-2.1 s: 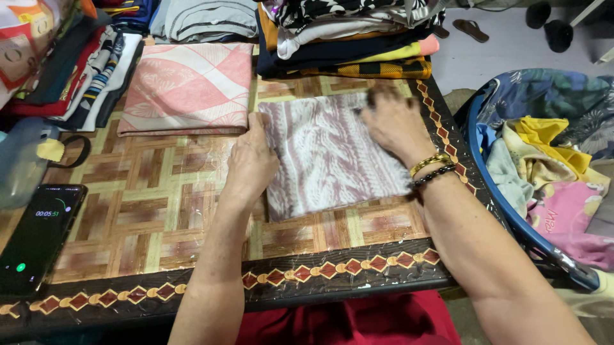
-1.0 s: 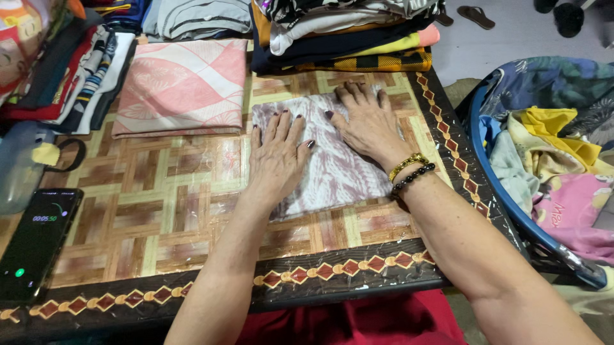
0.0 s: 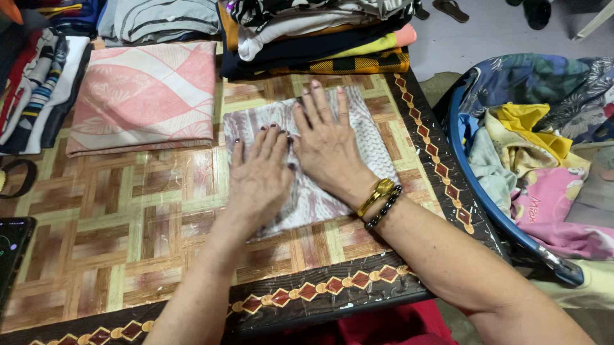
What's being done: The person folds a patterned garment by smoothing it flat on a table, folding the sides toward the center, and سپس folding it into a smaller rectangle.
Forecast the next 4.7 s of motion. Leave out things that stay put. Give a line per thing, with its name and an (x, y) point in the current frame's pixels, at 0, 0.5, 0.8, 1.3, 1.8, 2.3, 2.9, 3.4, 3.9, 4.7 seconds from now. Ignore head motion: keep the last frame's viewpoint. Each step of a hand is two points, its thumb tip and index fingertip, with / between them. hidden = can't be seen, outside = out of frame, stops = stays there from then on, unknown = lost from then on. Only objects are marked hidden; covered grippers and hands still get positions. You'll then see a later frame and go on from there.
left hand: (286, 164)/(279, 131) (283, 128)/(280, 103) (286, 123)/(282, 99) (282, 136)/(274, 105) (280, 148)/(273, 117) (279, 152)/(273, 123) (244, 147)/(224, 126) (247, 146)/(228, 123) (247, 148)/(231, 127) (249, 147)/(235, 123)
right hand: (298, 137)/(299, 101) (294, 140)/(287, 106) (297, 142)/(289, 109) (292, 144)/(284, 111) (288, 147)/(290, 120) (292, 148)/(290, 120) (331, 110)/(335, 90) (307, 132)/(304, 113) (311, 135)/(305, 119) (316, 136)/(307, 115)

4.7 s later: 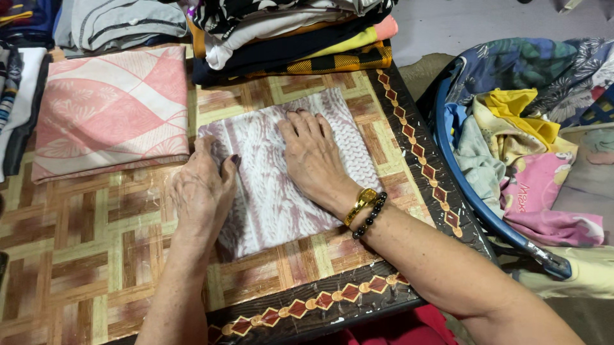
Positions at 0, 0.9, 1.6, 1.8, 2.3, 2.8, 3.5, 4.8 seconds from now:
left hand: (227, 160)/(210, 136) (255, 161)/(234, 140) (268, 163)/(246, 133) (262, 161)/(235, 133) (251, 162)/(225, 136) (231, 163)/(209, 143) (238, 162)/(224, 139) (231, 167)/(219, 139)
right hand: (297, 144)/(286, 122) (286, 146)/(286, 122) (291, 139)/(279, 108) (290, 140)/(279, 109) (288, 135)/(284, 103) (320, 119)/(339, 102) (326, 129)/(319, 115) (326, 143)/(308, 100)

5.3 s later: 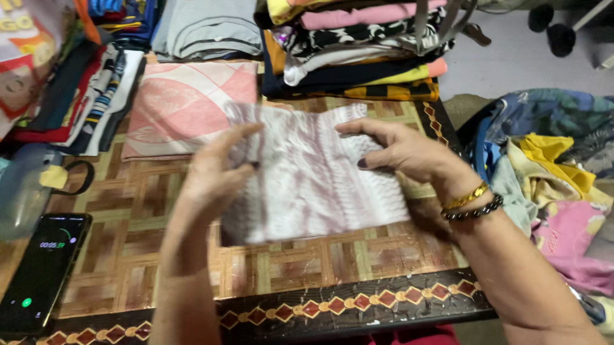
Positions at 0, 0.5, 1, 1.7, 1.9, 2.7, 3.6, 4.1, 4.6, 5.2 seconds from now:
mauve and white cable-patterned cloth: (312, 172) (200, 55) (208, 98) (192, 109) stops
left hand: (247, 170)/(257, 129) (112, 41)/(121, 0) (139, 91)/(137, 81) (219, 84)/(214, 66) (155, 89)/(180, 60) (210, 101)/(191, 86) (226, 103)/(200, 91) (268, 110)/(258, 89) (239, 93)/(227, 77) (189, 102)/(161, 83)
right hand: (364, 168)/(337, 131) (265, 65)/(242, 16) (260, 102)/(254, 71) (217, 126)/(225, 80) (212, 124)/(228, 79) (210, 128)/(224, 86) (287, 195)/(268, 155) (308, 202)/(296, 159) (311, 197)/(291, 161) (310, 202)/(292, 163)

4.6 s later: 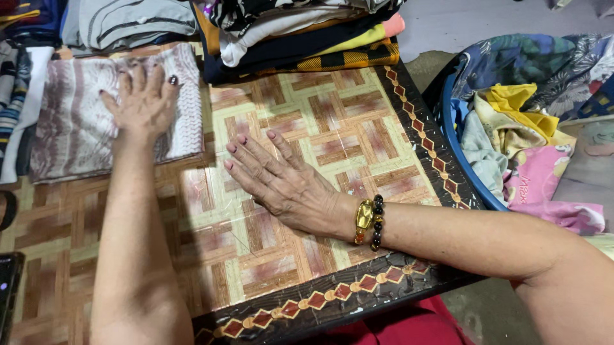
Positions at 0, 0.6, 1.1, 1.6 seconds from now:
left hand: (174, 85)/(159, 67) (117, 101)/(79, 83) (139, 111)/(101, 96) (171, 120)/(127, 98)
right hand: (261, 193)/(229, 159) (261, 199)/(230, 160) (240, 197)/(216, 151) (191, 191)/(182, 142)

